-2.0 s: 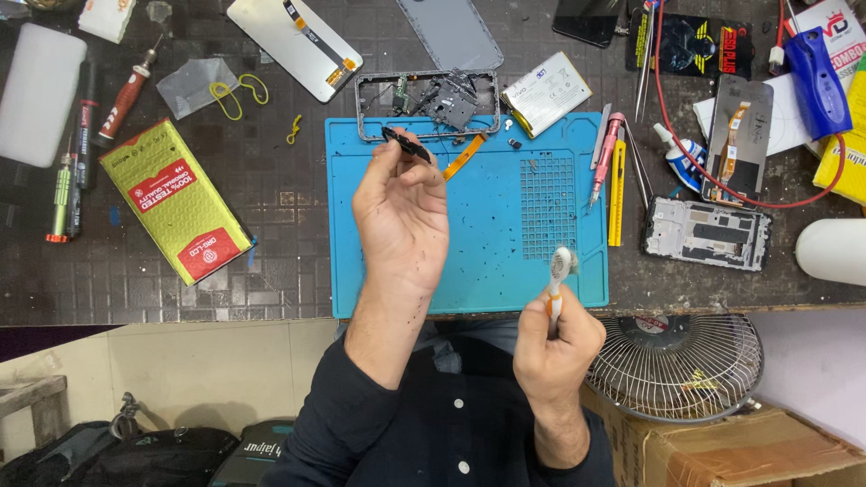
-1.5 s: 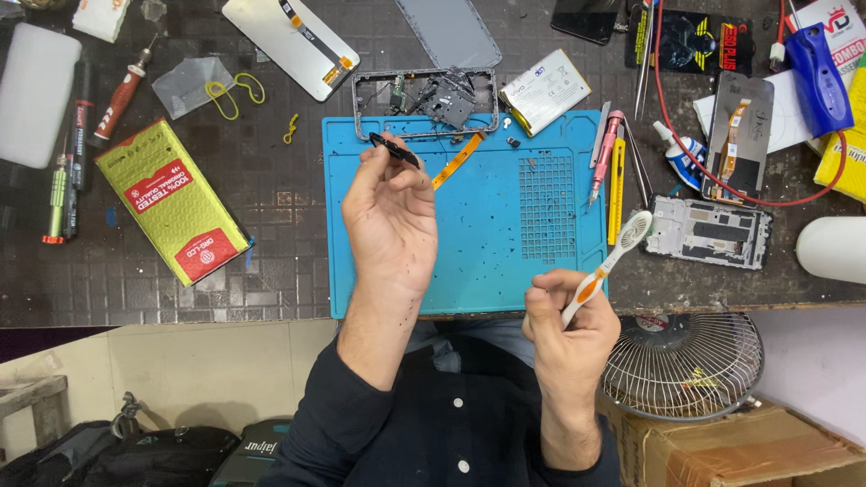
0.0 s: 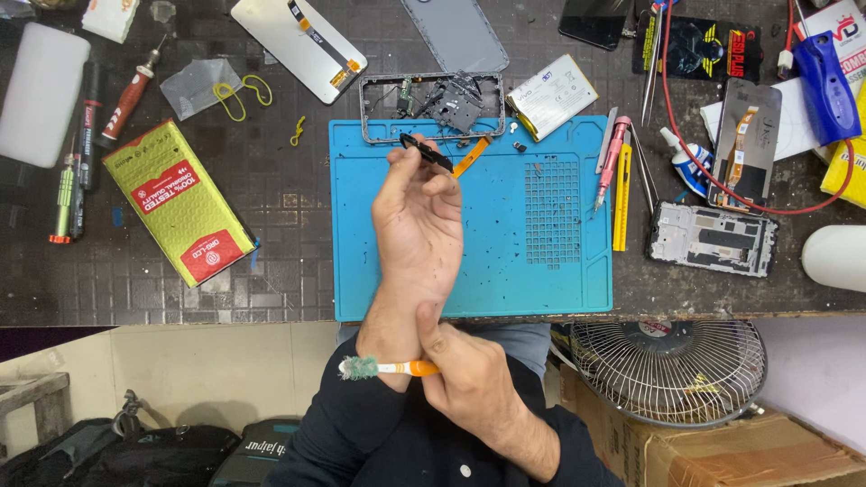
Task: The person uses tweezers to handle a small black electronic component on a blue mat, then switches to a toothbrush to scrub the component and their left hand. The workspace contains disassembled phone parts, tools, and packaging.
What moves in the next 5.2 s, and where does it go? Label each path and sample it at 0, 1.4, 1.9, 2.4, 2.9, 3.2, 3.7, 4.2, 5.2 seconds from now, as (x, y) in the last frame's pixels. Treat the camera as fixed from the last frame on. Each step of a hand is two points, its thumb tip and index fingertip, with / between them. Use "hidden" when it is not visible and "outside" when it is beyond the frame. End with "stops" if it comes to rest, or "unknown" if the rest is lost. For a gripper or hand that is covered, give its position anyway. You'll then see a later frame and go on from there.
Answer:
small black phone component: (428, 153) (433, 166) (440, 162) (480, 200) (437, 185) (429, 205) (454, 218) (453, 222) (473, 230)
white and orange toothbrush: (413, 368) (432, 353) (488, 340) (538, 327) (480, 350) (512, 337) (509, 334) (512, 333) (499, 257)
left hand: (411, 152)/(398, 155) (414, 162)/(398, 163) (425, 160)/(412, 157) (461, 196)/(437, 188) (419, 186)/(396, 171) (412, 194)/(409, 175) (440, 201)/(445, 187) (443, 207)/(452, 189) (468, 220)/(470, 200)
right hand: (432, 355)/(425, 295) (450, 342)/(438, 284) (438, 393)/(425, 363) (504, 307)/(486, 306) (446, 337)/(451, 329) (478, 332)/(484, 314) (474, 331)/(483, 308) (490, 334)/(512, 307) (498, 290)/(504, 247)

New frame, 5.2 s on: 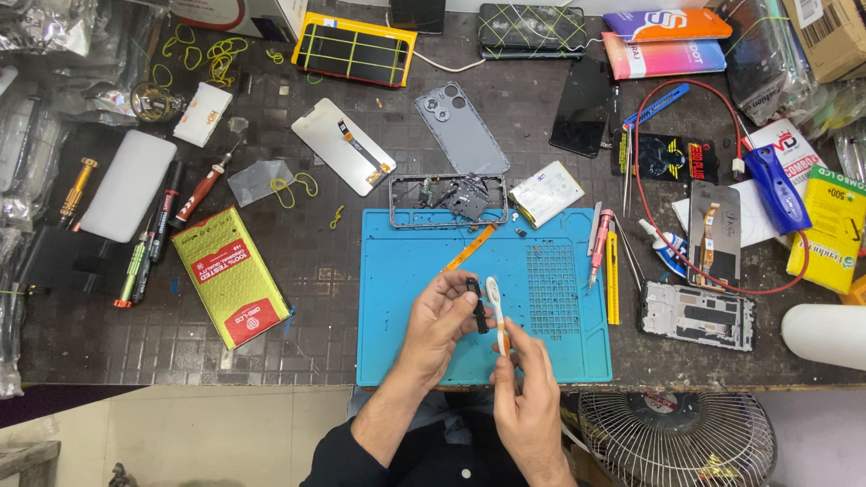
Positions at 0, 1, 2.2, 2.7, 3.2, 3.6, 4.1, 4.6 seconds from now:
white and orange toothbrush: (501, 329) (500, 326) (496, 327) (502, 337) (498, 327) (510, 345) stops

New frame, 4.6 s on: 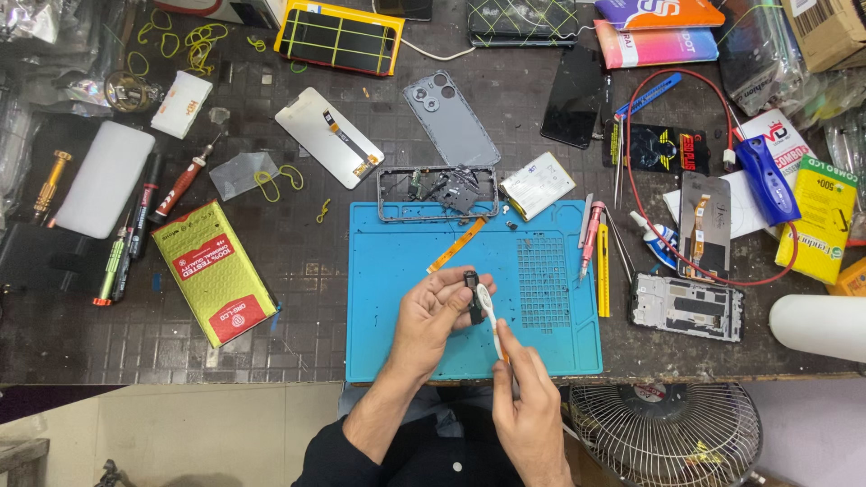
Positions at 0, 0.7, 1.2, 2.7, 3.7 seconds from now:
small black phone component: (474, 298) (466, 291) (466, 291) (466, 290) (491, 308)
white and orange toothbrush: (497, 338) (486, 361) hidden hidden (579, 247)
right hand: (498, 365)/(502, 320) (496, 390)/(494, 356) (523, 483)/(517, 477) (518, 415)/(525, 364) (495, 322)/(508, 307)

